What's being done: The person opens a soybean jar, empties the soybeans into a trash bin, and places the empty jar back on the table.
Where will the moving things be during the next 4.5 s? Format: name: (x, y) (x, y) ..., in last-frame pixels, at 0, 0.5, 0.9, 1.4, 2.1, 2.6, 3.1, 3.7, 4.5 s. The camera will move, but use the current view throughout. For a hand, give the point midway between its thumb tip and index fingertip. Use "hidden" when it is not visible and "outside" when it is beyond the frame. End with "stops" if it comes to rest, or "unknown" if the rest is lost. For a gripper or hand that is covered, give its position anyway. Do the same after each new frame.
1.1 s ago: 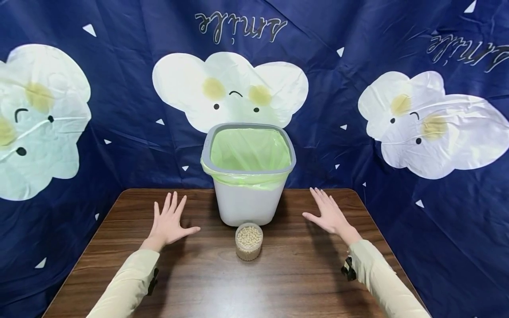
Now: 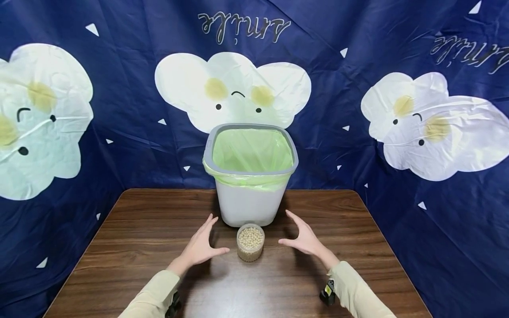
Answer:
left hand: (216, 234) (229, 242) (236, 241) (238, 240) (239, 241) (236, 239) (235, 237) (235, 240) (237, 244)
right hand: (276, 226) (262, 238) (253, 242) (245, 241) (244, 242) (243, 239) (243, 240) (241, 243) (240, 246)

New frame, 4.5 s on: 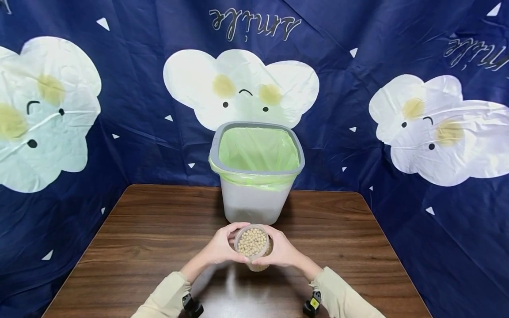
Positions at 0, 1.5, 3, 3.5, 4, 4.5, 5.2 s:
clear plastic soybean jar: (254, 247) (252, 247) (252, 242) (250, 232) (254, 239) (254, 234) (255, 238)
round clear plastic lid: (252, 242) (250, 241) (250, 237) (248, 226) (252, 233) (253, 230) (254, 234)
left hand: (242, 243) (241, 243) (242, 237) (240, 227) (237, 233) stops
right hand: (245, 246) (244, 247) (245, 242) (243, 232) (247, 240) stops

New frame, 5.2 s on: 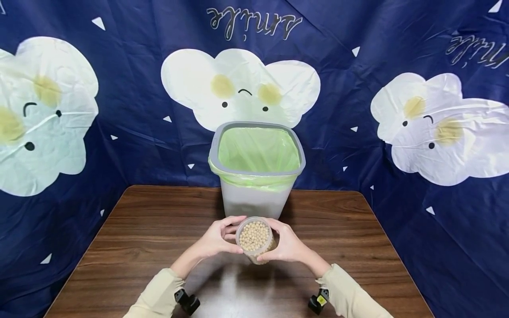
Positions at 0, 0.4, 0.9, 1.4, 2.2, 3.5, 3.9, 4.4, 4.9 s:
clear plastic soybean jar: (256, 239) (258, 238) (259, 228) (260, 237) (261, 229) (262, 234) stops
round clear plastic lid: (254, 235) (256, 233) (257, 223) (259, 232) (260, 223) (260, 228) stops
left hand: (238, 236) (240, 235) (242, 227) (241, 230) (245, 226) (244, 228) (245, 234) stops
right hand: (249, 240) (250, 238) (253, 227) (254, 237) (255, 227) (255, 232) stops

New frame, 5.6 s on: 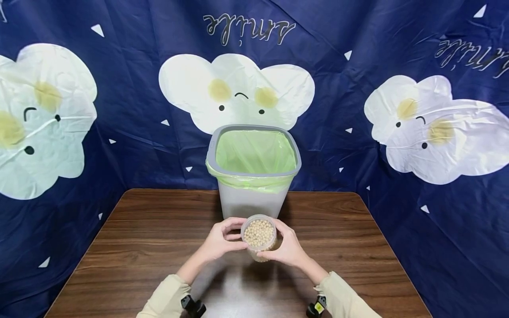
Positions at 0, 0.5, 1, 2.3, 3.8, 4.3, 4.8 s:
clear plastic soybean jar: (259, 238) (255, 247) (257, 241) (260, 235) (272, 232) (271, 233) (274, 230)
round clear plastic lid: (258, 232) (254, 243) (255, 237) (259, 229) (198, 232) (197, 242) (198, 243)
left hand: (241, 234) (243, 242) (245, 237) (246, 231) (185, 234) (185, 244) (185, 246)
right hand: (253, 237) (250, 247) (251, 241) (254, 235) (266, 230) (265, 231) (269, 228)

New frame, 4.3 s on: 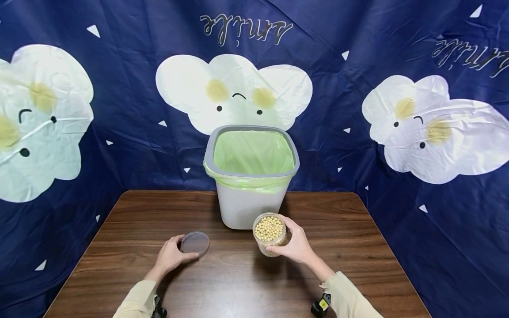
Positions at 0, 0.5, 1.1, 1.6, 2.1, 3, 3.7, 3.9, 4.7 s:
clear plastic soybean jar: (270, 234) (273, 230) (278, 226) (284, 222) (296, 214) (316, 144) (296, 138) stops
left hand: (183, 246) (183, 247) (181, 231) (193, 176) (206, 162) stops
right hand: (264, 232) (267, 228) (272, 224) (280, 221) (294, 213) (309, 145) (291, 138) stops

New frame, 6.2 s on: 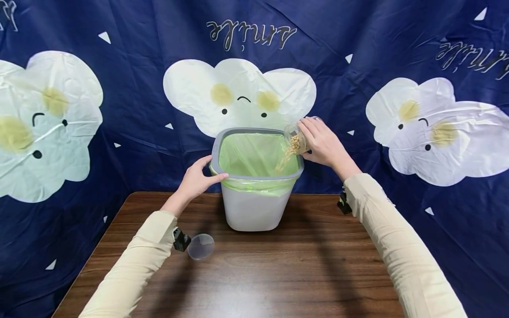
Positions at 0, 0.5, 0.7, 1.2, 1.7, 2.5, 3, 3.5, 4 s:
clear plastic soybean jar: (300, 137) (299, 138) (298, 139) (297, 139) (295, 139) (297, 141) (309, 140) (326, 153) (336, 167)
right hand: (293, 138) (293, 140) (291, 142) (291, 140) (284, 139) (289, 142) (306, 141) (324, 153) (332, 169)

